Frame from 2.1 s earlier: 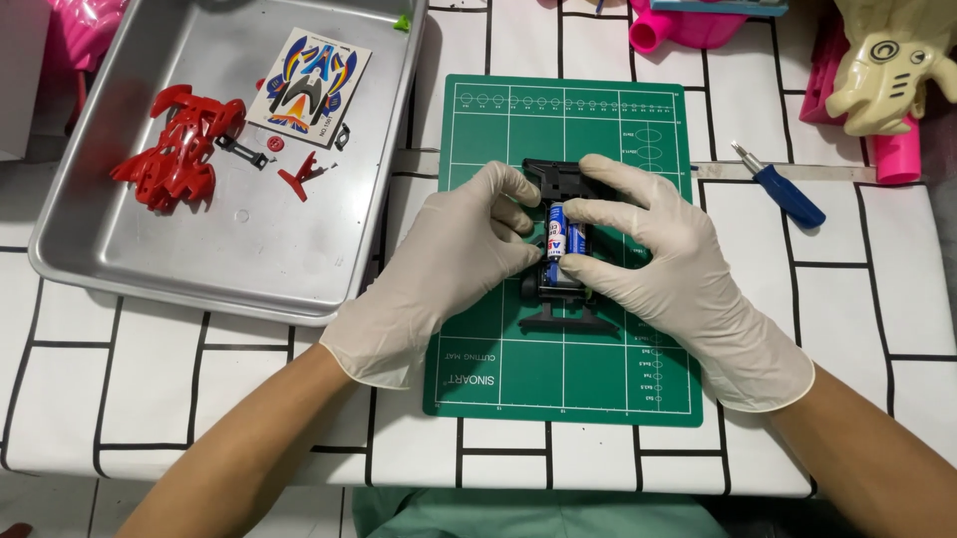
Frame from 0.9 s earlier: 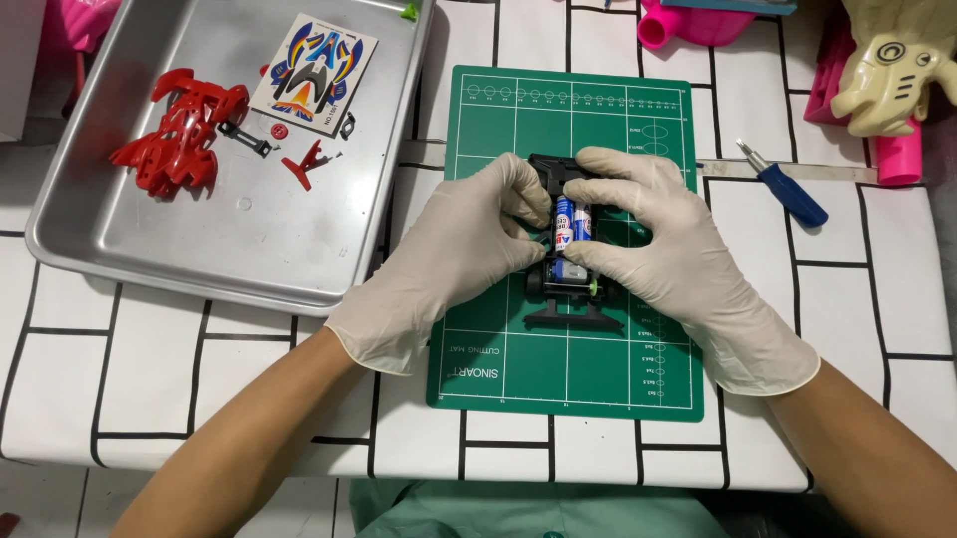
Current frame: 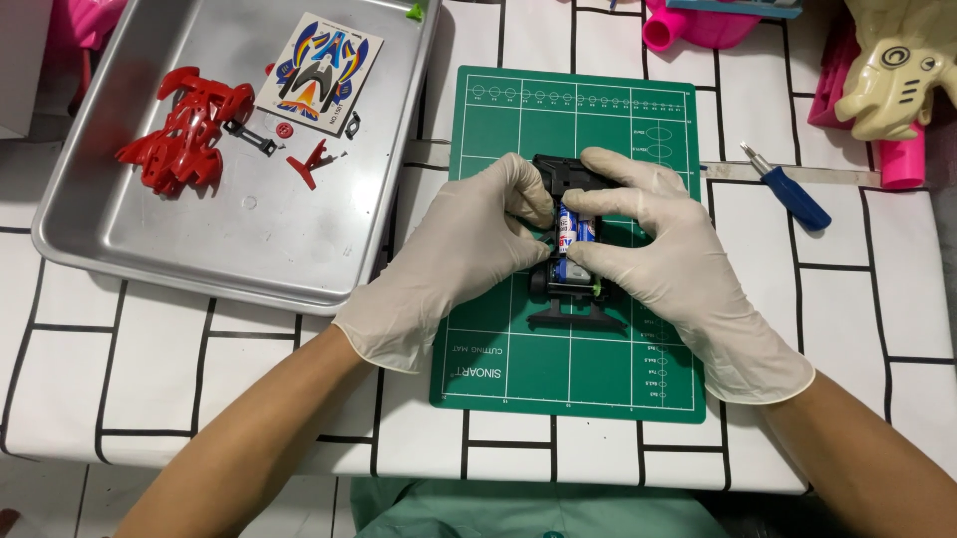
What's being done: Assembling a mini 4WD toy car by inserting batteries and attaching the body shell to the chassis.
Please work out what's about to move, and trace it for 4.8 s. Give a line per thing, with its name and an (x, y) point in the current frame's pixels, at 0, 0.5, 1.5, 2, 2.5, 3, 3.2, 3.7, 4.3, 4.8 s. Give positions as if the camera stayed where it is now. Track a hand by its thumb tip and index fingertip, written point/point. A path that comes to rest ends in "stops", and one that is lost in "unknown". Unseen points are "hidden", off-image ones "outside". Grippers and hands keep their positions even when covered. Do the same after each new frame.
black toy car chassis: (573, 245) (575, 242) (586, 240) (589, 231) (596, 237) (600, 242) (606, 244) stops
blue and white AA battery: (567, 230) (569, 221) (578, 226) (579, 219) (588, 226) (593, 230) (599, 234) stops
blue and white AA battery: (586, 229) (588, 220) (599, 228) (600, 223) (609, 229) (615, 233) (620, 237) stops
left hand: (534, 253)/(541, 217) (573, 240)/(536, 207) (604, 237)/(541, 125) (610, 237)/(556, 118) (619, 241)/(580, 133) (624, 251)/(594, 142) (629, 255)/(601, 142) (635, 252)/(623, 182) (631, 268)/(614, 251) (628, 267)/(615, 241)
right hand: (576, 249)/(569, 203) (569, 241)/(583, 167) (568, 260)/(652, 102) (646, 228)/(680, 83) (630, 204)/(635, 130) (633, 206)/(632, 138) (627, 209)/(635, 142) (624, 205)/(634, 145) (616, 208)/(629, 151) (632, 202)/(628, 155)

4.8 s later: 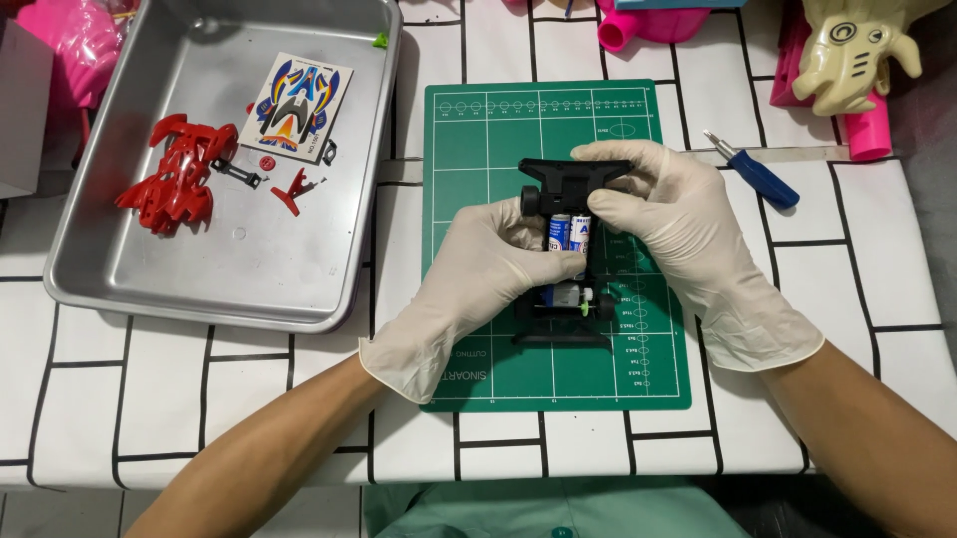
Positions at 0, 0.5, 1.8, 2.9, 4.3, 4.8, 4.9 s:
left hand: (587, 261)/(575, 238) (591, 260)/(574, 249) (596, 266)/(583, 255) (600, 269)/(578, 259) (598, 269)/(586, 256) stops
right hand: (586, 200)/(581, 155) (582, 205)/(579, 160) (573, 223)/(579, 164) (585, 223)/(577, 161) (567, 223)/(574, 159) stops

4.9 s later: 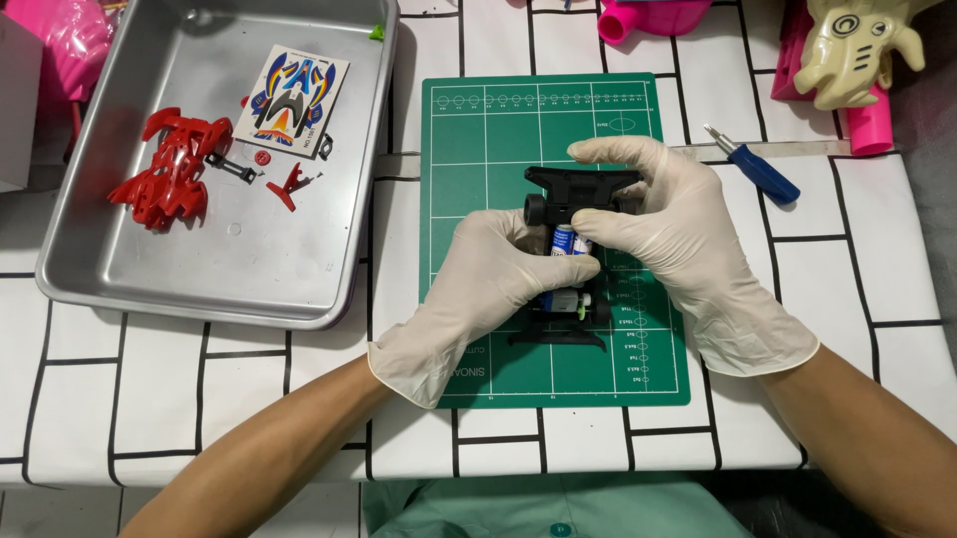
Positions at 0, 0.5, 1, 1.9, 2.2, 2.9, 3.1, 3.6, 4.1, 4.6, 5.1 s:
blue and white AA battery: (562, 245) (566, 245) (559, 241) (556, 227) (550, 230) (542, 237) stops
blue and white AA battery: (582, 248) (586, 247) (580, 242) (575, 229) (569, 230) (562, 236) (562, 236) (562, 236) (557, 234) (558, 233) (566, 236)
left hand: (598, 264)/(588, 250) (602, 268)/(583, 255) (597, 264)/(581, 250) (549, 231)/(524, 143) (543, 234)/(525, 180) (517, 223)/(525, 185) (512, 209)/(520, 184) (504, 206)/(513, 187) (544, 270)/(547, 192) (545, 260)/(540, 193) (546, 256)/(547, 202)
right hand: (568, 217)/(574, 154) (593, 224)/(575, 149) (592, 205)/(591, 136) (599, 182)/(586, 141) (595, 187)/(585, 142) (585, 198)/(567, 152) (580, 210)/(570, 142) (569, 221)/(563, 172) (559, 256)/(545, 183) (578, 242)/(543, 167) (573, 227)/(550, 162)

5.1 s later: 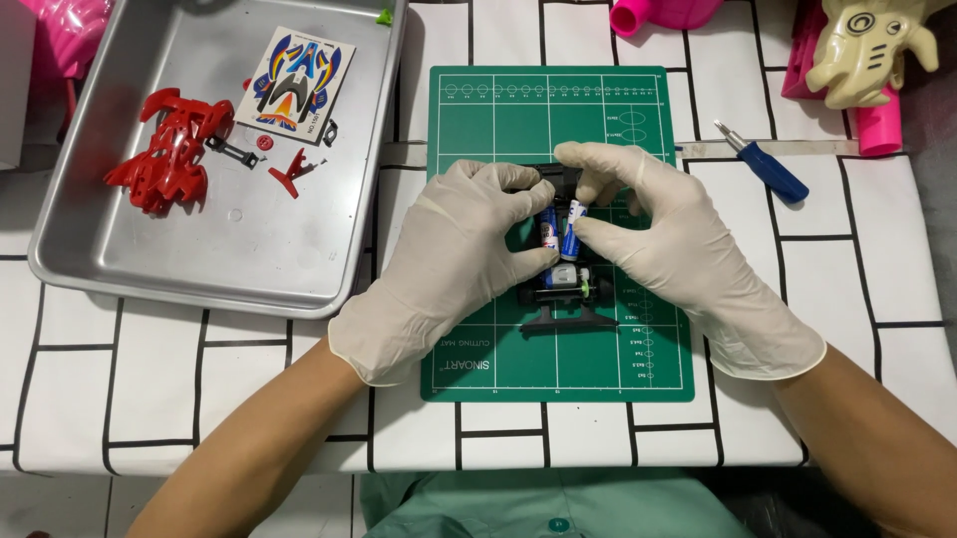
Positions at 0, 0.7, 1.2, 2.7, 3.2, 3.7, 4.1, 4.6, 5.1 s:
blue and white AA battery: (549, 230) (549, 242) (557, 232) (561, 218) (546, 198) (340, 185) (305, 242) (326, 259) (325, 259)
blue and white AA battery: (573, 230) (594, 213) (591, 218) (581, 219) (569, 196) (359, 183) (323, 245) (340, 258) (338, 260)
left hand: (551, 251)/(553, 195) (549, 253)/(544, 195) (559, 233)/(555, 197) (566, 241)/(575, 154) (567, 219)/(572, 148) (367, 195)/(381, 149) (327, 243)/(328, 241) (332, 257)/(339, 249) (328, 252)/(331, 238)
right hand: (580, 222)/(559, 154) (597, 194)/(606, 135) (579, 220)/(580, 170) (559, 220)/(572, 163) (605, 190)/(616, 133) (617, 169)/(615, 131) (617, 167)/(613, 132) stops

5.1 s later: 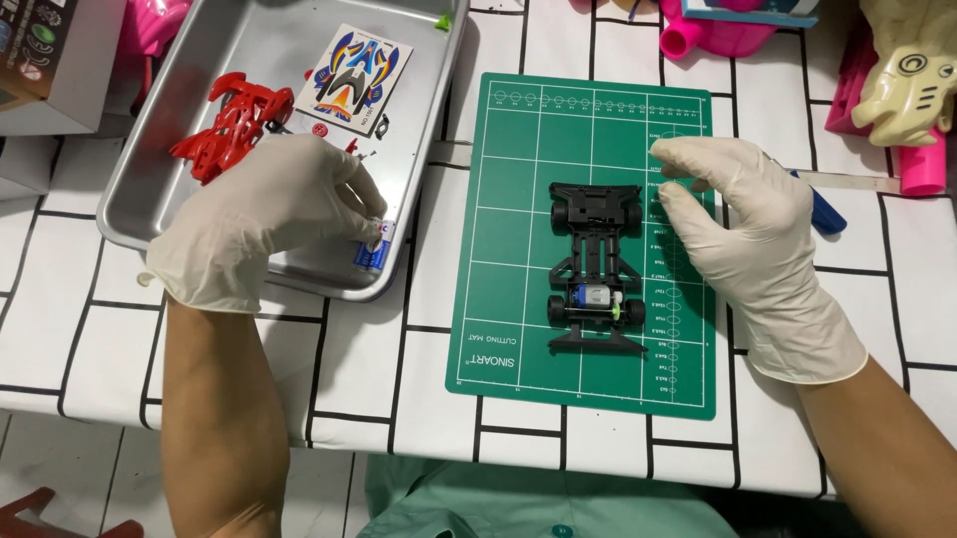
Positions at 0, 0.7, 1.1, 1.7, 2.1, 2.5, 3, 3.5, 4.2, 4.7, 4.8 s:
small black plastic clip: (278, 129) (278, 129) (296, 129) (324, 128) (344, 128) (338, 121) (337, 124) (497, 164) (600, 222) (589, 235) (588, 238)
red toy car body shell: (233, 127) (233, 127) (233, 127) (290, 102) (333, 144) (320, 148) (301, 143) stops
left hand: (374, 238)/(377, 226) (281, 117)/(282, 109) (320, 155)/(302, 156) (284, 137)/(290, 136) (327, 135)/(349, 152) (310, 111)/(322, 123) (332, 110)/(323, 132) (477, 145)/(473, 174) (593, 212)/(575, 238) (565, 241)/(572, 205) (566, 257)/(579, 209)
right hand: (666, 176)/(665, 147) (664, 183)/(661, 153) (665, 183)/(663, 152) (677, 177)/(675, 150) (681, 174)/(677, 150) (681, 175)/(678, 154) (684, 175)/(677, 153) (633, 207)/(653, 190) (612, 222)/(621, 213) (620, 227)/(601, 226) (616, 238)/(600, 233)

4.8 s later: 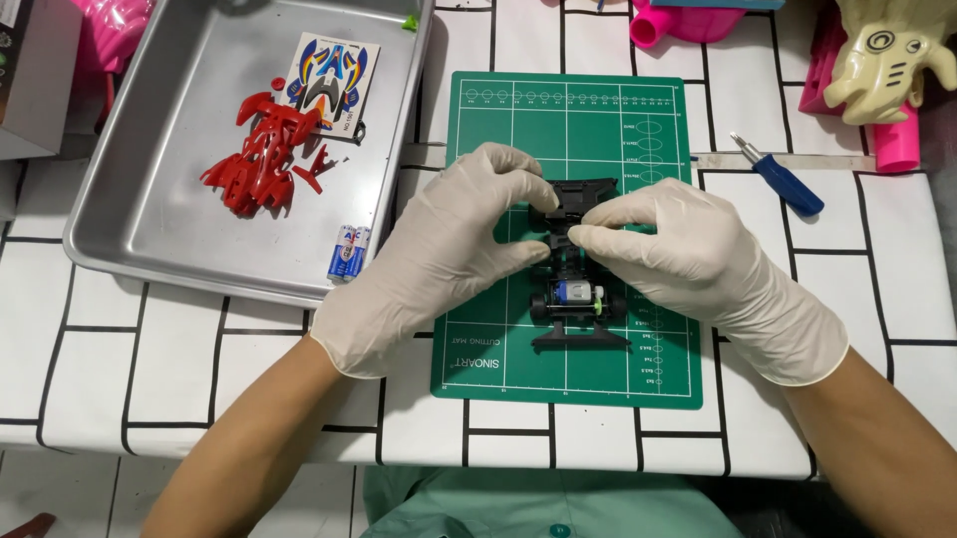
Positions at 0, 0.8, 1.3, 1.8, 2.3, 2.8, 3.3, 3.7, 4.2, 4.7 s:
small black plastic clip: (561, 236) (571, 239) (578, 234) (580, 236) (578, 241) (585, 230) (581, 225) (583, 227) (588, 225) (583, 232)
left hand: (542, 256)/(550, 207) (549, 260)/(563, 222) (548, 260)/(564, 231) (550, 263)/(567, 237) (567, 243)/(560, 252) (553, 254)/(564, 239) (557, 252)/(562, 230) (548, 251)/(571, 226) (561, 246)/(577, 236) (536, 191)/(549, 165)
right hand: (590, 234)/(573, 230) (586, 245)/(575, 235) (603, 243)/(586, 235) (630, 232)/(585, 240) (630, 253)/(590, 247) (608, 237)/(596, 221) (600, 238)/(592, 225) (599, 241)/(594, 227) (605, 235)/(600, 223) (624, 198)/(621, 187)

